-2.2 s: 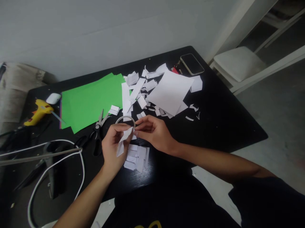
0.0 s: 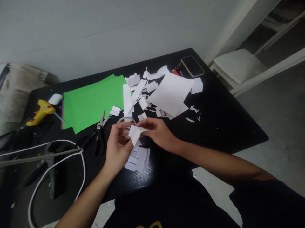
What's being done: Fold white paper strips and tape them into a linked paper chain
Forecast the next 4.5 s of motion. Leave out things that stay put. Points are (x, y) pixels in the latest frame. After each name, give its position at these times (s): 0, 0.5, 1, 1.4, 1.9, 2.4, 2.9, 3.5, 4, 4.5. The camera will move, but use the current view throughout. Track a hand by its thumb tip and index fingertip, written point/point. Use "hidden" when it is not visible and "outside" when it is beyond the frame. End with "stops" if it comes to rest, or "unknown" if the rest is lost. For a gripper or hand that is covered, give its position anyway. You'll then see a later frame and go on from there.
partly folded white paper piece: (135, 133) (135, 128) (136, 126) (139, 125) (137, 125) (137, 123) (138, 124) (146, 112) (141, 115) (137, 116)
left hand: (141, 135)/(131, 125) (130, 133)/(127, 130) (127, 132)/(130, 129) (126, 138)/(138, 133) (133, 134)/(135, 128) (133, 125)/(137, 126) (129, 131)/(140, 131) (135, 127)/(127, 115) (135, 130)/(136, 125) (134, 131)/(134, 130)
right hand: (135, 133)/(137, 126) (139, 130)/(136, 121) (141, 128)/(136, 120) (140, 126)/(137, 119) (139, 125)/(138, 121) (138, 124)/(139, 120) (137, 124)/(139, 120) (141, 122)/(141, 116) (139, 126)/(137, 122) (140, 126)/(147, 121)

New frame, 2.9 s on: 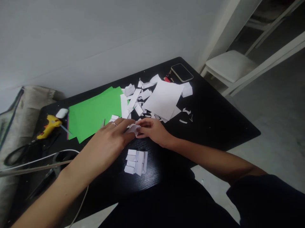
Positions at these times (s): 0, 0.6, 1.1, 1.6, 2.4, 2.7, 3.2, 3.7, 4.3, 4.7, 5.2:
partly folded white paper piece: (134, 129) (140, 118) (136, 121) (133, 122) (132, 123) (135, 121) (136, 123) (136, 123) (131, 124) stops
left hand: (126, 137)/(136, 136) (131, 132)/(123, 122) (131, 135)/(132, 131) (131, 136)/(130, 135) (131, 137)/(133, 136) (131, 137)/(131, 135) (130, 136)/(132, 135) (131, 136)/(130, 134) (130, 135)/(127, 134) (131, 137)/(129, 136) (132, 138)/(129, 137)
right hand: (133, 129)/(135, 126) (135, 127)/(136, 122) (135, 131)/(133, 128) (135, 131)/(141, 126) (132, 135)/(134, 127) (130, 133)/(136, 131) (131, 133)/(136, 131) (132, 133)/(134, 131) (131, 137)/(131, 131) (130, 135)/(131, 132) (130, 134)/(132, 134)

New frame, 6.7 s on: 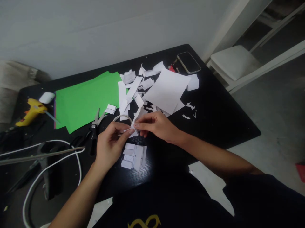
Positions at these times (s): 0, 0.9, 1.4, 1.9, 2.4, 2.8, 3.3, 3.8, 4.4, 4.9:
partly folded white paper piece: (137, 122) (135, 119) (135, 118) (134, 114) (135, 115) (132, 114) (129, 114) (131, 112) (136, 111) (141, 119)
left hand: (132, 130)/(129, 130) (131, 129)/(126, 126) (130, 130)/(126, 125) (129, 129)/(129, 129) (129, 130)/(128, 131) (128, 128)/(127, 129) (127, 128)/(123, 126) (128, 129)/(125, 127) stops
right hand: (132, 127)/(133, 127) (133, 133)/(133, 128) (131, 135)/(133, 128) (129, 134)/(136, 124) (129, 133)/(136, 125) (131, 131)/(137, 123) (133, 130)/(137, 119) (130, 137)/(134, 118) (130, 134)/(135, 118) (130, 131)/(136, 117)

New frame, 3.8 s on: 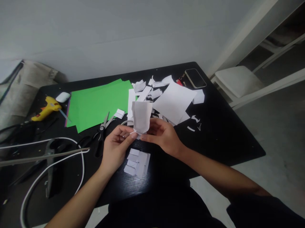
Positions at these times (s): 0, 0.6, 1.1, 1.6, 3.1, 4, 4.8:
partly folded white paper piece: (142, 118) (145, 118) (150, 127) (151, 119) (142, 122) (144, 123) (148, 128)
left hand: (136, 134)/(133, 132) (138, 133)/(134, 132) (138, 134)/(135, 133) (143, 137)/(138, 136) (140, 134)/(137, 135) (137, 133)/(135, 132) (138, 134)/(130, 127)
right hand: (139, 142)/(143, 125) (139, 139)/(145, 125) (140, 137)/(145, 123) (145, 127)/(152, 117) (140, 139)/(144, 124) (139, 138)/(141, 131) (139, 135)/(140, 131)

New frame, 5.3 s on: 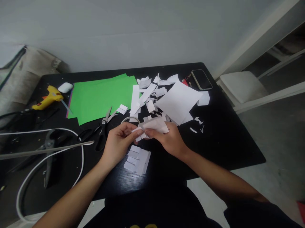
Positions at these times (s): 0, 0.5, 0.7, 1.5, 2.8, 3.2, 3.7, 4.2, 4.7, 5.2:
partly folded white paper piece: (152, 127) (151, 128) (151, 128) (150, 128) (148, 133) (149, 133) (150, 145) (145, 146) (144, 148) (147, 140)
left hand: (143, 130)/(139, 133) (143, 132)/(138, 134) (143, 133)/(138, 133) (142, 130)/(137, 128) (143, 130)/(139, 132) (143, 134)/(140, 135) (145, 135)/(143, 135) (143, 135)/(138, 126) (145, 136)/(138, 126) (143, 132)/(140, 137)
right hand: (144, 130)/(144, 128) (142, 132)/(143, 129) (142, 132)/(143, 130) (142, 135)/(143, 126) (144, 131)/(144, 129) (141, 135)/(143, 131) (144, 133)/(144, 134) (144, 134)/(144, 137) (141, 139)/(143, 137) (142, 133)/(145, 132)

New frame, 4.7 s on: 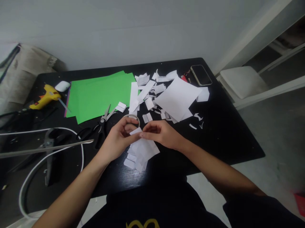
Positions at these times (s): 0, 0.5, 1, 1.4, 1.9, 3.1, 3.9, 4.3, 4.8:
partly folded white paper piece: (143, 145) (146, 137) (148, 138) (146, 136) (143, 127) (137, 139) (143, 129) (139, 131) (144, 128)
left hand: (144, 134)/(138, 123) (142, 129)/(139, 134) (139, 129)/(139, 134) (137, 128)/(136, 133) (136, 131)/(138, 129) (121, 118)/(140, 117) (145, 140)/(141, 114) (144, 137)/(140, 119) (144, 138)/(139, 129)
right hand: (140, 136)/(143, 134) (141, 130)/(144, 130) (142, 128)/(142, 128) (142, 126)/(144, 127) (145, 130)/(146, 116) (146, 120)/(147, 126) (142, 127)/(148, 120) (142, 130)/(150, 123) (142, 129)/(151, 122)

